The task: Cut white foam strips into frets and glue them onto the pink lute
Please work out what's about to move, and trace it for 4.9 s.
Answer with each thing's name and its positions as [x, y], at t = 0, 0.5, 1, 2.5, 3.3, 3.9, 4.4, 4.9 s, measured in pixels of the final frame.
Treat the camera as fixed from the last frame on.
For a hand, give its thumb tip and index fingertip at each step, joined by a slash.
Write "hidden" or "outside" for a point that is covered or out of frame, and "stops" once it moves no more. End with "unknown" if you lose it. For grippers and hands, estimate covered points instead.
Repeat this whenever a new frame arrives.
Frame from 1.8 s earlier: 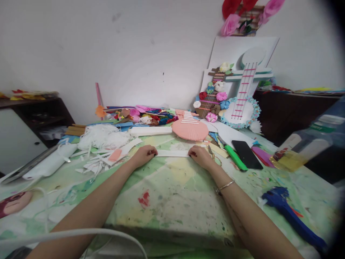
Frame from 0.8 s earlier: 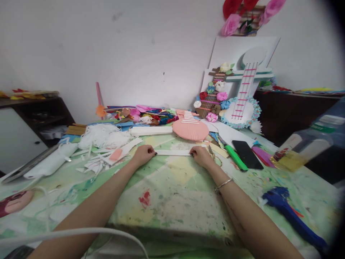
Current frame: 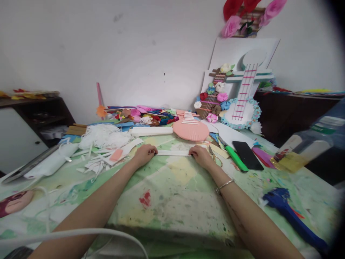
left hand: [152, 154]/[156, 154] [153, 154]/[154, 156] [152, 154]/[153, 156] [152, 153]/[153, 154] [152, 153]/[153, 152] [151, 152]/[154, 154] [150, 151]/[150, 151] [151, 151]/[161, 148]

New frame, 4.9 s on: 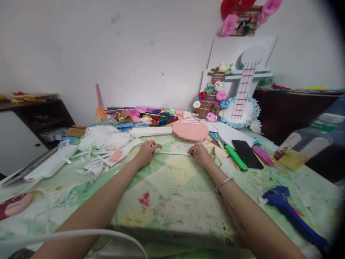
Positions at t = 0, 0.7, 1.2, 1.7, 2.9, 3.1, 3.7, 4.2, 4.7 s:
folded white paper strip: [172, 153] [174, 152] [173, 154] [172, 165] [179, 191] [178, 194] [179, 192] stops
left hand: [151, 151]/[160, 149] [162, 152]/[162, 156] [157, 151]/[157, 153] [153, 149]/[152, 143] [186, 161]/[188, 161] [188, 161]/[189, 163] [191, 164]/[192, 165] [185, 169]/[189, 164] [185, 175]/[189, 169]
right hand: [195, 153]/[189, 154] [191, 153]/[188, 154] [193, 155]/[188, 156] [195, 181]/[195, 183] [165, 229]/[169, 232] [163, 228]/[167, 234] [170, 232]/[164, 211] [166, 230]/[165, 208] [166, 231]/[164, 209]

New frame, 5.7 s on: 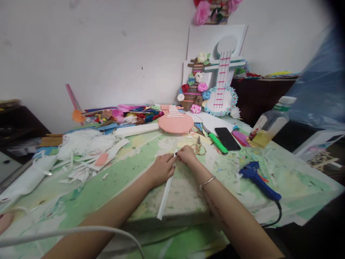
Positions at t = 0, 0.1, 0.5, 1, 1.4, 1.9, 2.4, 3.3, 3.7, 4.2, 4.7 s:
left hand: [173, 167]/[177, 160] [173, 167]/[177, 160] [173, 167]/[177, 161] [172, 168]/[177, 162] [170, 176]/[177, 161] [170, 177]/[176, 160] [170, 179]/[177, 161] [167, 186]/[178, 160] [166, 186]/[178, 161] [168, 185]/[178, 160] [169, 184]/[177, 161]
right hand: [179, 156]/[178, 159] [179, 156]/[178, 159] [178, 155]/[178, 159] [178, 155]/[178, 158] [179, 155]/[178, 157] [176, 172]/[170, 169] [174, 182]/[168, 175] [175, 183]/[169, 176] [175, 184]/[169, 175] [176, 184]/[169, 175] [174, 183]/[170, 171]

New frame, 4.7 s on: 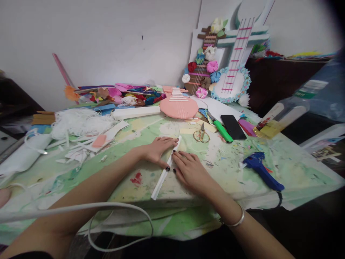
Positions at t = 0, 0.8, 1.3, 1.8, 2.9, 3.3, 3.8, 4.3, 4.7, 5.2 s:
folded white paper strip: [168, 166] [168, 166] [169, 166] [169, 165] [171, 159] stops
blue hot glue gun: [259, 166] [259, 166] [259, 165] hidden [203, 135] stops
right hand: [176, 169]/[172, 156] [249, 164]/[254, 160] [258, 172]/[265, 173] unknown

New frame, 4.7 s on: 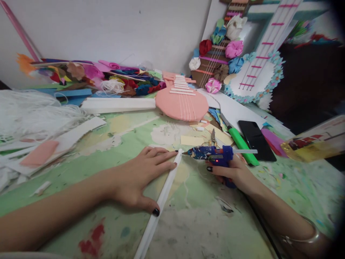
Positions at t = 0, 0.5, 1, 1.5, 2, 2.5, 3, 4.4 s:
folded white paper strip: [163, 197] [163, 198] [164, 198] [163, 199] [163, 199] [164, 198] [163, 199] [160, 205]
blue hot glue gun: [217, 158] [216, 158] [215, 159] [215, 161] [215, 162] [214, 161] [215, 159] [213, 173]
left hand: [157, 216]/[180, 168] [158, 214]/[180, 167] [158, 215]/[179, 168] [161, 215]/[181, 162] stops
right hand: [210, 169]/[210, 165] [210, 171]/[210, 167] [209, 171]/[211, 170] [210, 174]/[210, 171] [210, 174]/[209, 171] [207, 173]/[209, 173] [208, 171]/[213, 172] [208, 186]/[206, 186]

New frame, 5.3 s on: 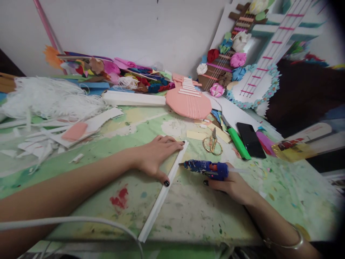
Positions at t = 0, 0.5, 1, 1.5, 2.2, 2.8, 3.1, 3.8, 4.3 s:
folded white paper strip: [168, 183] [168, 183] [168, 183] [168, 183] [168, 181] [169, 178] [167, 175] [164, 167] [165, 168]
blue hot glue gun: [212, 170] [212, 173] [257, 184] [287, 194] [294, 191] stops
left hand: [168, 183]/[186, 150] [168, 183]/[185, 150] [168, 184]/[185, 151] [168, 184]/[185, 149] [169, 185]/[187, 150] [169, 175]/[166, 168] [165, 171]/[164, 173] [160, 169]/[171, 168] [162, 170]/[174, 167]
right hand: [208, 181]/[214, 183] [206, 184]/[208, 184] [242, 189]/[245, 184] [289, 200]/[292, 201] [187, 140]/[183, 142] [193, 141]/[189, 142] [193, 141]/[190, 141] stops

